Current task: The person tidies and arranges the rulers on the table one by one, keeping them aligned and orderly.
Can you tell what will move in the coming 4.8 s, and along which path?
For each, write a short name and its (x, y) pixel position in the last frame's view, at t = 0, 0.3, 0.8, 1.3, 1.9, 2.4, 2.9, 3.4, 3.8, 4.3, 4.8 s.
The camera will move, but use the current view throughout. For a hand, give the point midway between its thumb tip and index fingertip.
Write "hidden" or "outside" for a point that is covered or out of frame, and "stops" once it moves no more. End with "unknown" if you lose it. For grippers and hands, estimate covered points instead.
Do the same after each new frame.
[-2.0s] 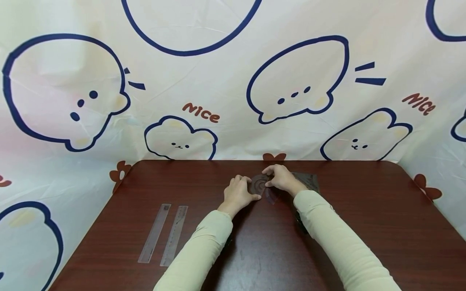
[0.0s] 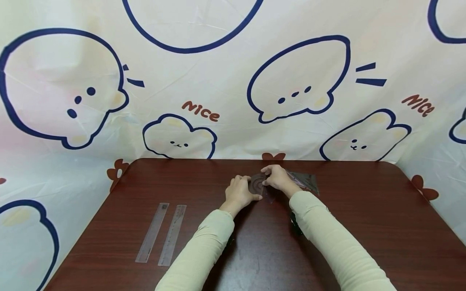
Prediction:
gray transparent protractor: (257, 184) (257, 182) (257, 183) (257, 179) (259, 178) (258, 180) (254, 188) (248, 193) (241, 198) (232, 210) (223, 221)
left hand: (252, 188) (252, 186) (251, 186) (250, 182) (248, 179) (246, 179) (241, 185) (235, 189) (228, 194) (219, 204) (211, 214)
right hand: (257, 177) (256, 175) (256, 175) (258, 174) (260, 173) (262, 175) (261, 184) (256, 191) (250, 196) (240, 207) (231, 218)

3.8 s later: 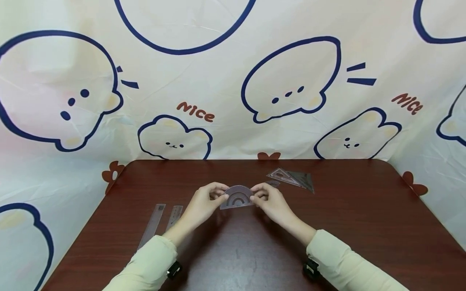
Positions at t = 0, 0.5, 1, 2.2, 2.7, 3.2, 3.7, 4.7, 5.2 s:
gray transparent protractor: (237, 197) (228, 209) (219, 221) (205, 247) (201, 252) stops
left hand: (224, 193) (215, 203) (207, 214) (193, 240) (189, 245) (187, 248) (187, 248) (187, 249) (189, 243)
right hand: (246, 195) (236, 206) (228, 218) (211, 243) (206, 248) stops

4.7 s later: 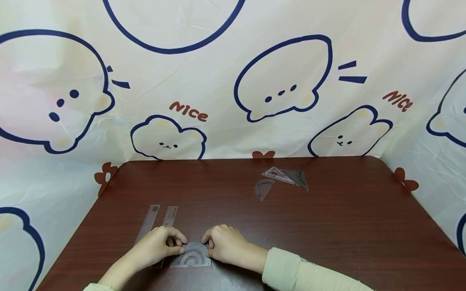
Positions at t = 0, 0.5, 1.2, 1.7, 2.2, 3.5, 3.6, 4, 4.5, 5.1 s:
left hand: (181, 250) (183, 243) (194, 234) (200, 230) (210, 223) (233, 208) (234, 207) (240, 204) (243, 199) (250, 195)
right hand: (200, 250) (200, 247) (212, 236) (221, 227) (231, 222) (262, 195) (262, 193) (266, 188) (268, 184) (267, 182)

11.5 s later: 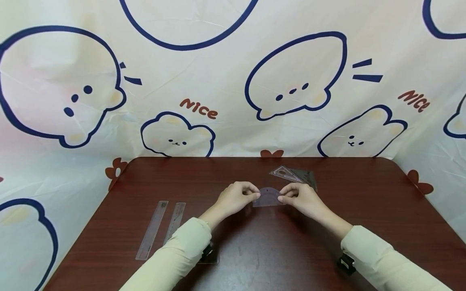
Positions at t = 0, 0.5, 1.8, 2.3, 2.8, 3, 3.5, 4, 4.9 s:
purple-tinted clear protractor: (268, 197) (266, 199) (261, 216) (257, 225) (253, 229) (253, 231) (249, 242) (247, 248) (244, 252)
left hand: (256, 194) (253, 195) (248, 213) (244, 221) (240, 226) (239, 228) (235, 237) (232, 244) (229, 249)
right hand: (274, 196) (272, 199) (268, 216) (264, 222) (260, 227) (259, 230) (255, 239) (253, 246) (251, 252)

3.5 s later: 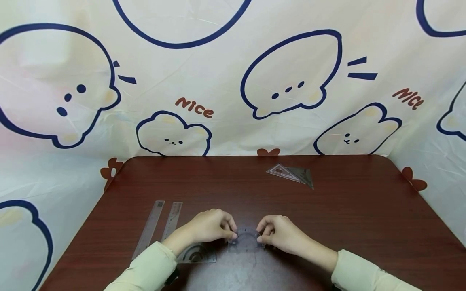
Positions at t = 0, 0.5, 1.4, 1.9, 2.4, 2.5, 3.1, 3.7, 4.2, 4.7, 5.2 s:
purple-tinted clear protractor: (246, 241) (243, 247) (241, 250) stops
left hand: (232, 236) (229, 243) (226, 248) (226, 247) (226, 247) (226, 246) (231, 234) (239, 223) (244, 214) (252, 205) (258, 197)
right hand: (252, 238) (250, 245) (248, 250) (248, 250) (248, 249) (248, 249) (251, 243) (261, 229) (272, 222) (281, 215) (286, 204)

